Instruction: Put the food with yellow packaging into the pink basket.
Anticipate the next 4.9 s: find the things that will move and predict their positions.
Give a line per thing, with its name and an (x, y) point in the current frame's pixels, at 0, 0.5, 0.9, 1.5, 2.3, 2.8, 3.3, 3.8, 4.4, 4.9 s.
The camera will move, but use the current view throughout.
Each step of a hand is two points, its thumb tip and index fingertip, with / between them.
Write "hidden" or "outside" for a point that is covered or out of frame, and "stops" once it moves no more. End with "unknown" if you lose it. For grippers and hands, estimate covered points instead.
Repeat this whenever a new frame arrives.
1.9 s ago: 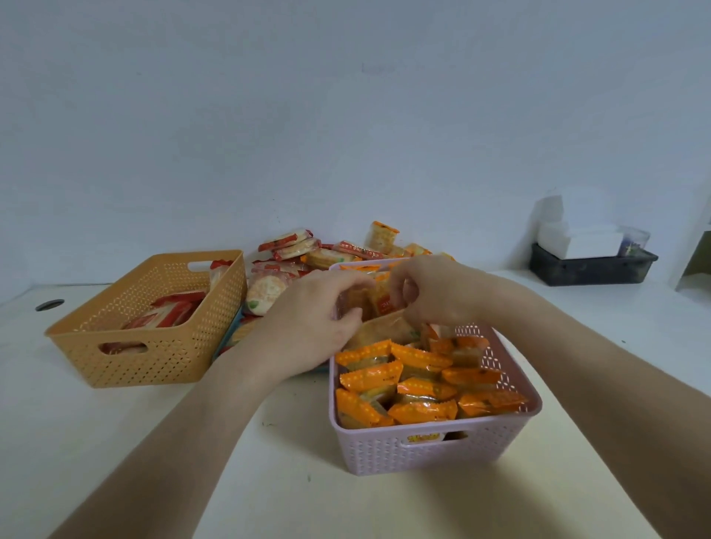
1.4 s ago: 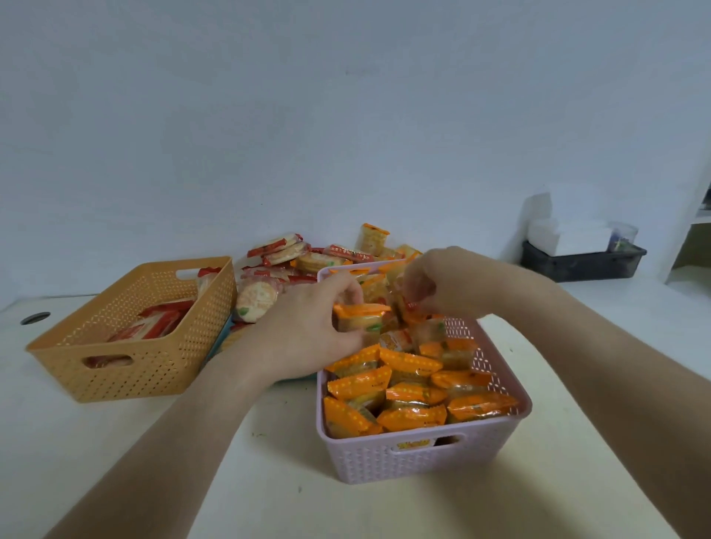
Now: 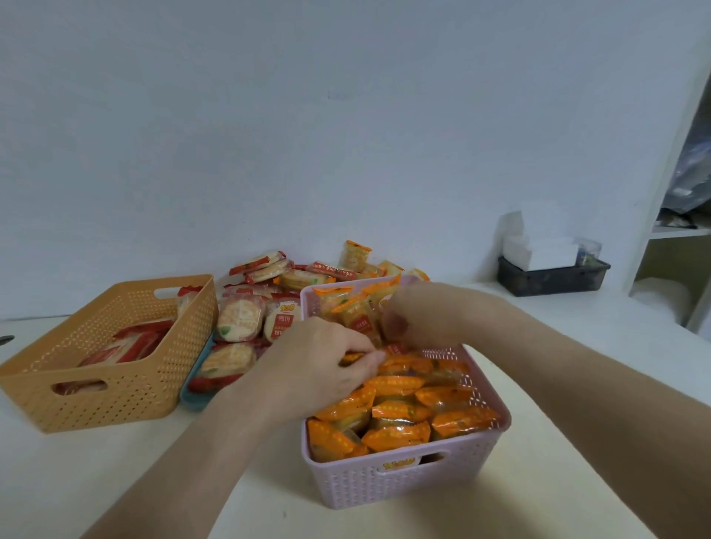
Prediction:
yellow snack packet: hidden (384, 336) (394, 334) (405, 324) (397, 356) (395, 380) (405, 371) stops
yellow snack packet: (358, 319) (358, 319) (358, 319) (358, 319) (358, 319) (358, 319) (358, 319) (365, 329) (386, 349) (377, 353)
yellow snack packet: hidden hidden hidden hidden (405, 309) (405, 309) (406, 322) (405, 328) (417, 340) (422, 346)
left hand: (387, 347)/(376, 369) (386, 342)/(356, 377) (348, 304)/(361, 306) (348, 351)/(342, 346) (349, 333)/(352, 317) (351, 351)/(381, 350) (371, 348)/(380, 369) (360, 314)/(373, 299) (391, 355)/(398, 353) (350, 328)/(371, 316)
right hand: (403, 337)/(393, 341) (395, 341)/(387, 333) (402, 332)/(376, 313) (395, 320)/(375, 307) (376, 332)/(392, 346) (399, 340)/(397, 356) (409, 306)/(399, 313) (421, 308)/(396, 305) (401, 347)/(399, 337) (409, 297)/(390, 297)

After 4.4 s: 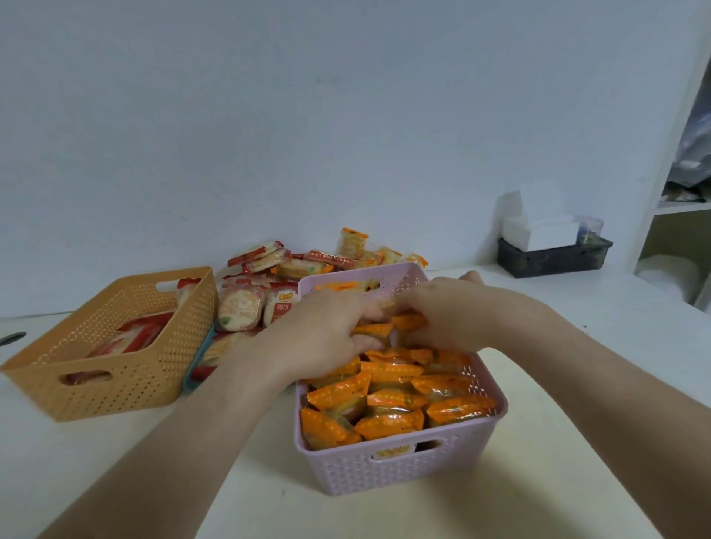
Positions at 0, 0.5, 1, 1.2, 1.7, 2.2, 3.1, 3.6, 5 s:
yellow snack packet: (373, 332) (363, 357) stops
yellow snack packet: (409, 323) (413, 337) stops
yellow snack packet: hidden (386, 310) (372, 308) (373, 296) (347, 322) (362, 338) stops
bunch of yellow snack packets: hidden hidden (367, 256) (367, 256) (367, 256) (367, 256) (376, 265) (372, 269) (342, 302)
left hand: (383, 339)/(391, 337) (343, 314)/(364, 301) (356, 317)/(352, 324) (363, 319)/(361, 320) (360, 316)/(366, 318) (343, 295)/(343, 321) (356, 294)/(387, 232) (363, 291)/(387, 258) (342, 300)/(331, 263)
right hand: (394, 331)/(393, 322) (402, 281)/(384, 282) (382, 306)/(393, 303) (371, 306)/(368, 277) (362, 314)/(366, 316) (370, 277)/(360, 279) (376, 273)/(390, 239) (379, 281)/(377, 243) (372, 285)/(377, 244)

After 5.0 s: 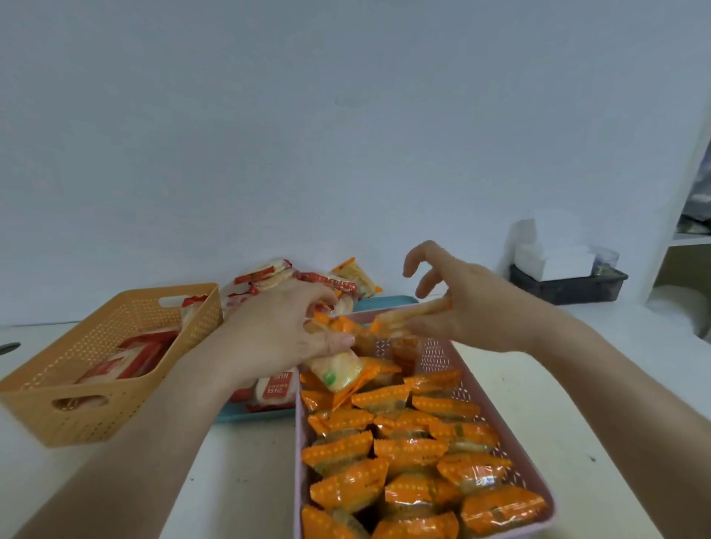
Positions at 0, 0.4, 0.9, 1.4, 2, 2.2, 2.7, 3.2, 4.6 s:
bunch of yellow snack packets: (361, 339) (352, 351) (354, 307) (398, 339) (398, 346) (402, 344) (367, 343) (352, 349) (374, 362)
left hand: (360, 336)/(348, 293) (351, 335)/(341, 308) (365, 293)/(364, 249) (407, 344)/(415, 315) (390, 377)/(394, 352) (405, 367)/(386, 366) (338, 319)/(353, 303) (342, 342)/(340, 321) (324, 300)/(337, 287)
right hand: (393, 322)/(398, 278) (381, 318)/(415, 334) (413, 313)/(413, 313) (417, 316)/(411, 323) (402, 329)/(397, 316) (397, 364)/(385, 333) (386, 309)/(382, 304) (371, 331)/(362, 325) (398, 267)/(387, 255)

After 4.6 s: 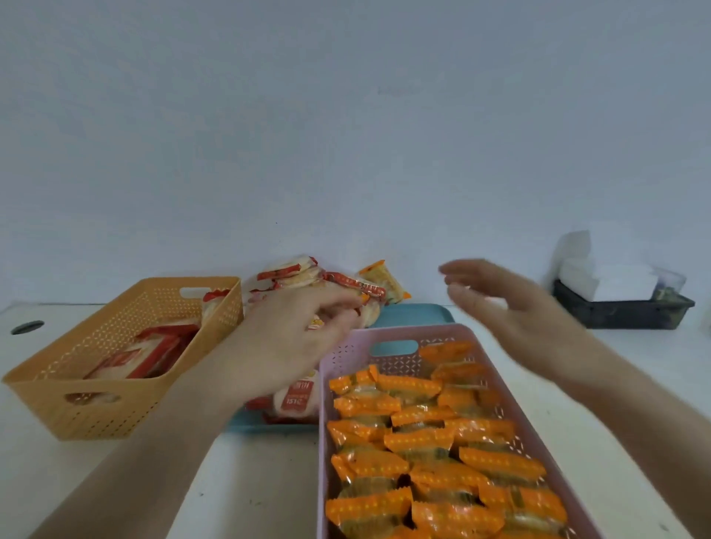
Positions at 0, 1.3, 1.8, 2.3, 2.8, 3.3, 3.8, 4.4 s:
pink perforated basket: (433, 472) (433, 472) (433, 472) (433, 472) (433, 472) (433, 472) (429, 440) (531, 390)
yellow snack packet: hidden (341, 316) (333, 285) (355, 337) (357, 344) (360, 352) (363, 361) hidden
yellow snack packet: (383, 281) (382, 284) (417, 265) (411, 322) (413, 336) (416, 351) (419, 368) hidden
left hand: (358, 310)/(371, 296) (338, 300)/(345, 300) (317, 272)/(327, 252) (355, 317)/(375, 291) (410, 369)/(408, 317) (415, 444)/(403, 356) (353, 463)/(347, 395) (516, 435)/(513, 372)
right hand: (447, 281)/(432, 265) (390, 287)/(391, 283) (404, 283)/(405, 271) (386, 334)/(403, 306) (407, 325)/(403, 294) (435, 421)/(424, 391) (536, 409)/(501, 383) (671, 414)/(627, 376)

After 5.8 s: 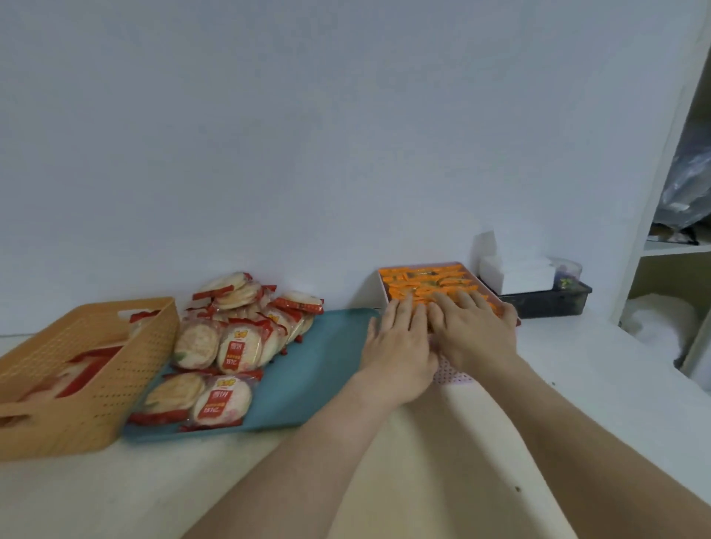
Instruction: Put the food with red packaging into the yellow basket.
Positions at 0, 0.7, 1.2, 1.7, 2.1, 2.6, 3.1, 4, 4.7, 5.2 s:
pink perforated basket: (442, 317) (430, 328) stops
yellow perforated basket: (72, 376) (45, 372) outside (153, 342) (249, 448) stops
red rice cracker packet: hidden hidden hidden (166, 396) (286, 459) (255, 395) (231, 408) (242, 492) (224, 489) (224, 489)
red rice cracker packet: hidden hidden hidden hidden hidden (298, 467) (292, 452) (303, 476) (330, 473) (330, 473)
red rice cracker packet: hidden hidden hidden (185, 469) (185, 469) (185, 469) (185, 469) (185, 469) (251, 416) (258, 376)
red rice cracker packet: (127, 328) (127, 328) (127, 328) (127, 328) (127, 328) (127, 328) (127, 328) (127, 328) (347, 338) (345, 320)
left hand: (432, 344)/(421, 301) (98, 407)/(88, 388) (82, 427)/(62, 425) (216, 456)/(220, 490) (276, 468)/(274, 406) (206, 410)/(247, 351) (209, 390)/(246, 365) outside/(243, 511) (287, 420)/(280, 400) (278, 407)/(296, 321)
right hand: (437, 312)/(435, 304) (228, 418)/(237, 374) (206, 380)/(238, 346) (241, 351)/(223, 346) (328, 388)/(318, 331) (309, 455)/(270, 430) (271, 437)/(252, 409) (250, 469)/(285, 482) (302, 362)/(337, 325) (345, 307)/(345, 256)

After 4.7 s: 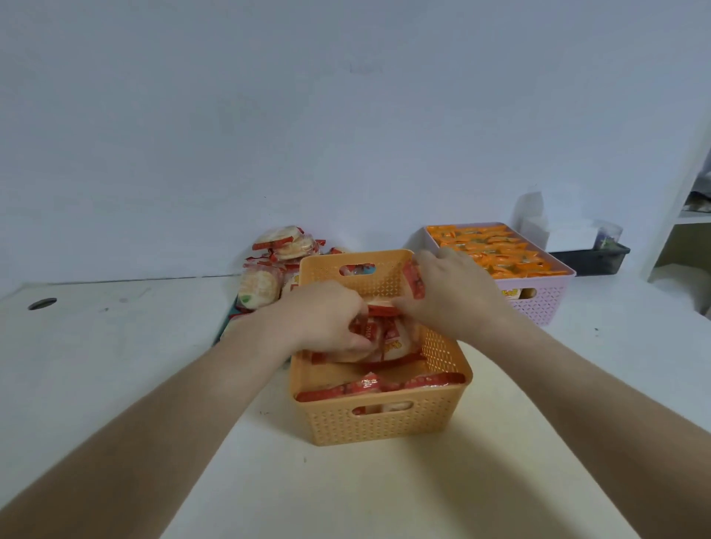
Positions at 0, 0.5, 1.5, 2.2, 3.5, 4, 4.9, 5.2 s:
red rice cracker packet: (353, 336) (361, 301) (339, 371) (339, 371) (339, 371) (339, 371) hidden hidden
red rice cracker packet: (413, 283) (422, 262) (412, 360) (412, 360) hidden hidden hidden hidden
red rice cracker packet: (383, 309) (383, 309) (376, 313) (349, 286) (353, 355) (357, 352) hidden hidden
red rice cracker packet: (396, 342) (396, 342) (396, 342) (376, 326) (390, 336) (394, 364) hidden hidden
left hand: (376, 345)/(362, 331) (374, 331)/(380, 261) (375, 325)/(365, 347) (347, 290)/(352, 268) (377, 356)/(365, 372) (370, 324)/(346, 364) (254, 305)/(262, 294) (262, 329)/(262, 304)
right hand: (389, 296)/(415, 266) (436, 245)/(431, 201) (386, 318)/(383, 290) (386, 326)/(378, 307) (363, 351)/(381, 343) (368, 333)/(399, 363) (291, 281)/(285, 265) (295, 342)/(289, 289)

